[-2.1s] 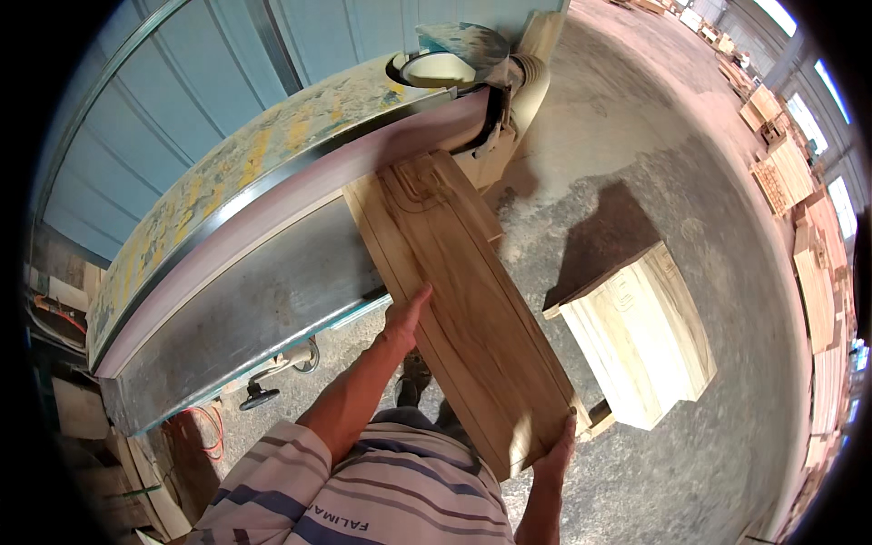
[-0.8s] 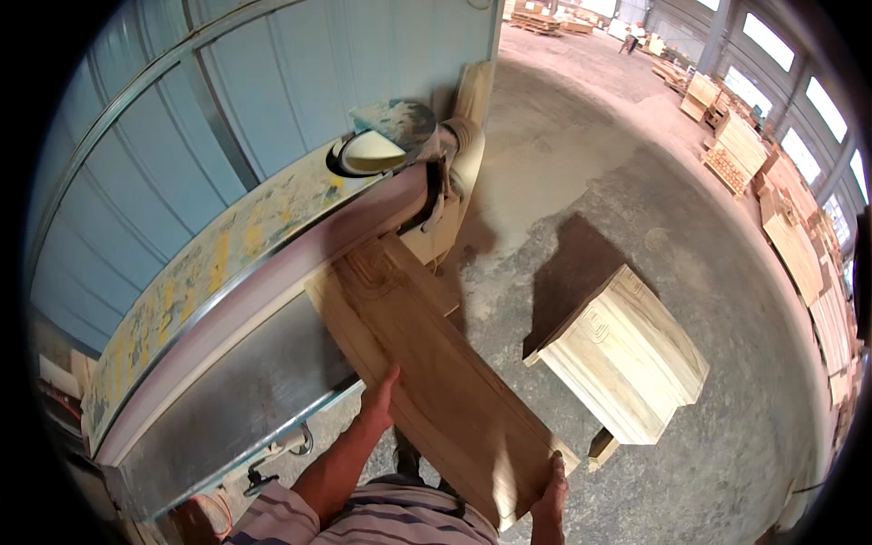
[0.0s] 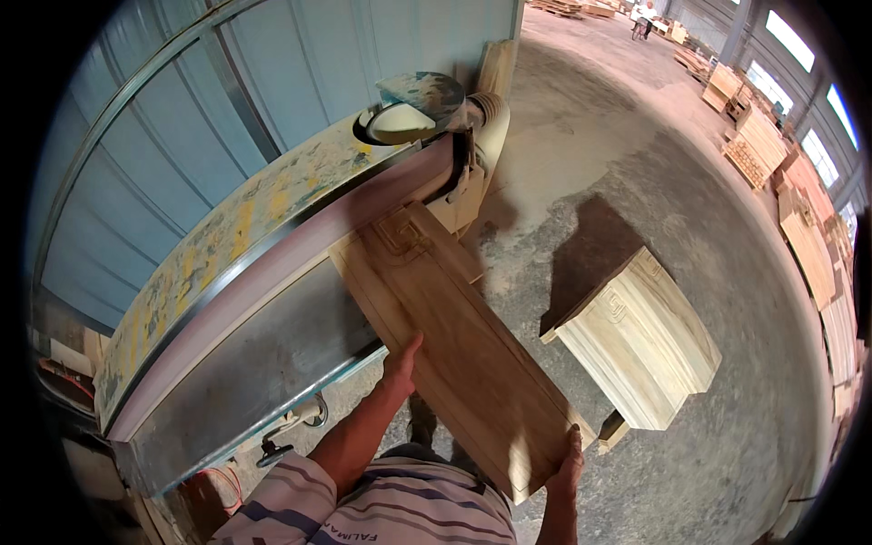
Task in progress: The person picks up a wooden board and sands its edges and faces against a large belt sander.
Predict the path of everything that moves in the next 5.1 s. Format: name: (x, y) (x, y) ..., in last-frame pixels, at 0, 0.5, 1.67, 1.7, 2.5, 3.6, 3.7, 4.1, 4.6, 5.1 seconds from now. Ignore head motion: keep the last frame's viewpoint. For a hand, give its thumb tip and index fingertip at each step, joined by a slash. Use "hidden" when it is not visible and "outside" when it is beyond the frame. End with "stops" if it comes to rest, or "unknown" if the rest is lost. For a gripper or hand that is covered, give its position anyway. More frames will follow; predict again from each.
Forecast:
carved wooden board: (456, 352) (454, 306) (560, 427) (560, 427) (568, 393) (647, 423) (654, 418) (655, 384) (645, 368) (629, 358)
left hand: (418, 337)/(417, 336) (425, 348)/(431, 331) (480, 422)/(481, 402) (481, 422)/(483, 403) (488, 401)/(485, 380) (507, 270)/(505, 264) (513, 280)/(510, 277) (538, 310)/(523, 306) (562, 321)/(545, 319) (569, 315)/(555, 315)
right hand: (580, 434)/(570, 425) (605, 446)/(593, 440) (639, 440)/(631, 434) (636, 444)/(634, 436) (628, 450)/(641, 443) (635, 517)/(621, 514) (649, 516)/(633, 515) (683, 488)/(667, 492) (689, 450)/(676, 459) (681, 426)/(675, 432)

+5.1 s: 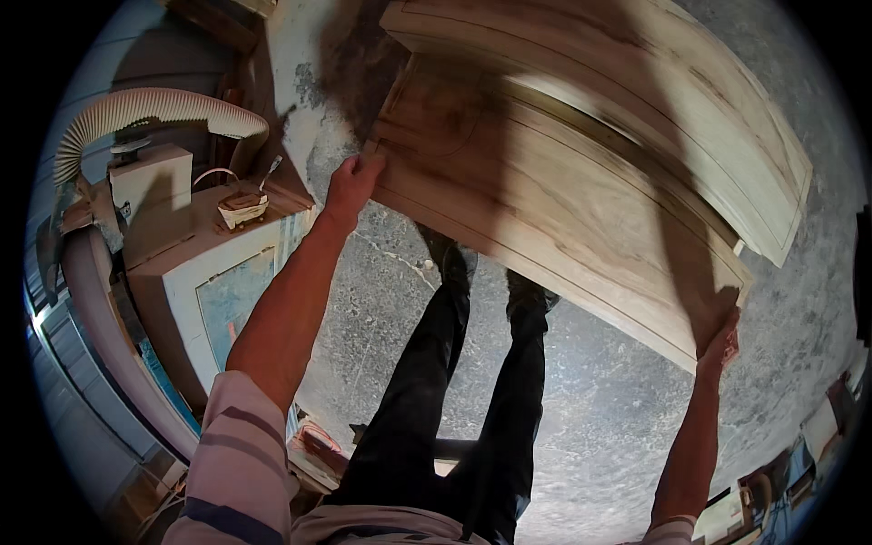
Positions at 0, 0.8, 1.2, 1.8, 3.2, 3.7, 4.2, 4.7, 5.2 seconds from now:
carved wooden board: (552, 211) (595, 205) (569, 197) (568, 205) (584, 165) stops
left hand: (384, 160)/(376, 163) (375, 150)/(372, 152) (360, 153)/(356, 148) (365, 150)/(363, 144) (338, 183)/(363, 194) (316, 246)/(333, 243) (310, 349)/(322, 337) (331, 330)/(342, 316) (333, 316)/(348, 314)
right hand: (736, 311)/(729, 308) (695, 315)/(685, 317) (687, 307)/(683, 311) (688, 296)/(686, 305) (589, 419)/(565, 413) (611, 417)/(586, 411) (606, 421)/(588, 418) (593, 464)/(574, 454) (565, 490)/(557, 477)

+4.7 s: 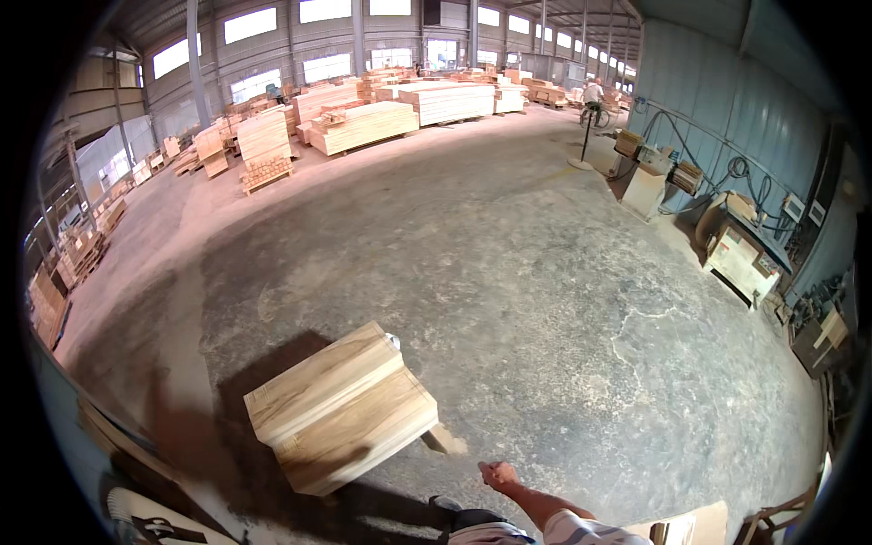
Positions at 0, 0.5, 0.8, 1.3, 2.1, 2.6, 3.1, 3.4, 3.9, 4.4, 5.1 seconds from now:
right hand: (479, 465)/(485, 478) (511, 484)/(515, 492) (488, 474)/(495, 483) (472, 481)/(482, 489) (461, 519)/(467, 520) outside outside outside unknown

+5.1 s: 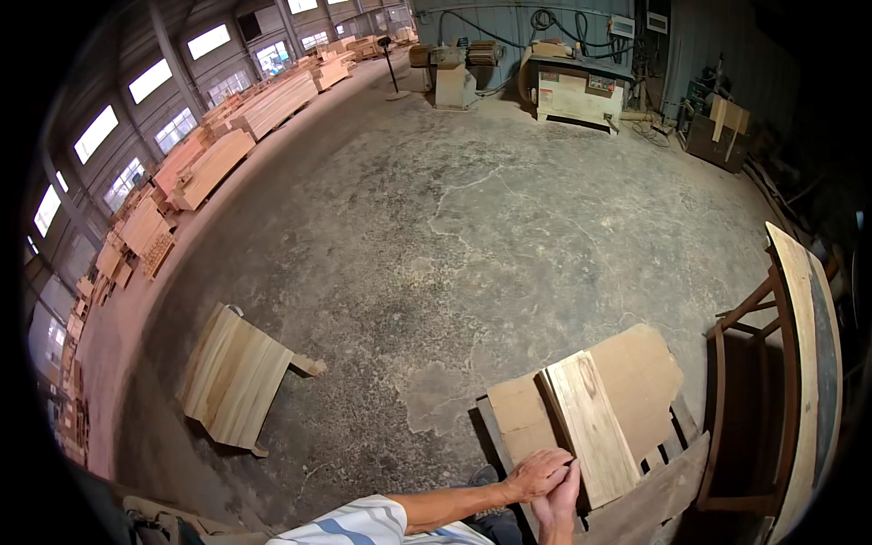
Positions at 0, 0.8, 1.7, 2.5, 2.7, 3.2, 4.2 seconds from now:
carved wooden board with dark knot: (594, 425) (594, 425) (584, 429) (603, 414) (599, 402) (513, 413) (286, 424)
left hand: (561, 471)/(565, 457) (462, 512)/(455, 513) (445, 528)/(442, 530) (449, 510)/(448, 511) (434, 500)/(434, 500) (397, 439)/(402, 448) (221, 462)/(227, 431)
right hand: (580, 461)/(553, 459) (575, 514)/(567, 514) (599, 506)/(594, 515) (609, 472)/(604, 467) (602, 451)/(600, 447) (540, 457)/(529, 462) (444, 404)/(448, 390)

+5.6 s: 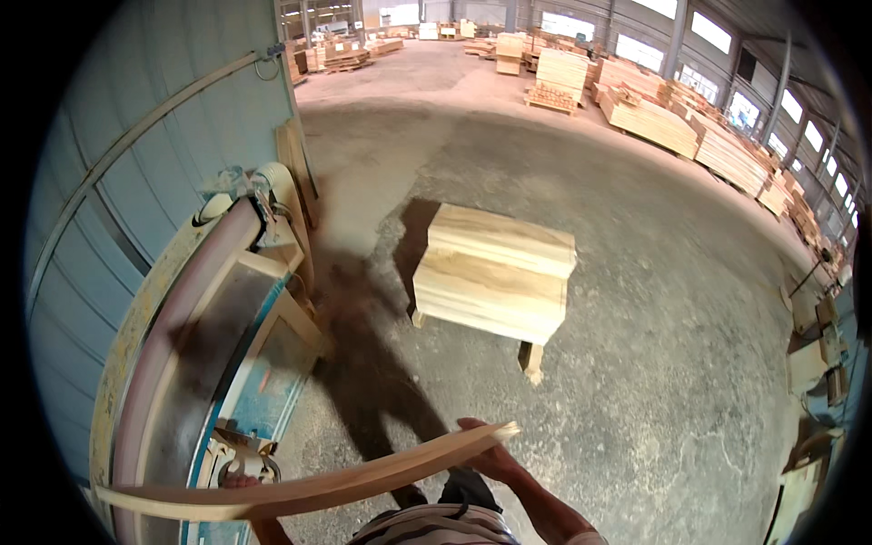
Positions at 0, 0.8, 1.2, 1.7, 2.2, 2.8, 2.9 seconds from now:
carved wooden board with dark knot: (320, 488) (296, 479) (243, 485) (223, 471) (215, 449) (194, 463) (194, 462)
left hand: (222, 484)/(232, 487) (243, 536)/(245, 533) (223, 544)/(215, 531) outside/(223, 533) (206, 516)/(204, 501) (190, 528)/(192, 511) (192, 531)/(193, 512)
right hand: (454, 455)/(460, 424) (364, 399)/(361, 368) (303, 400)/(303, 380) (258, 369)/(264, 356) (247, 320)/(251, 318) (226, 332)/(227, 327) (226, 333)/(228, 328)

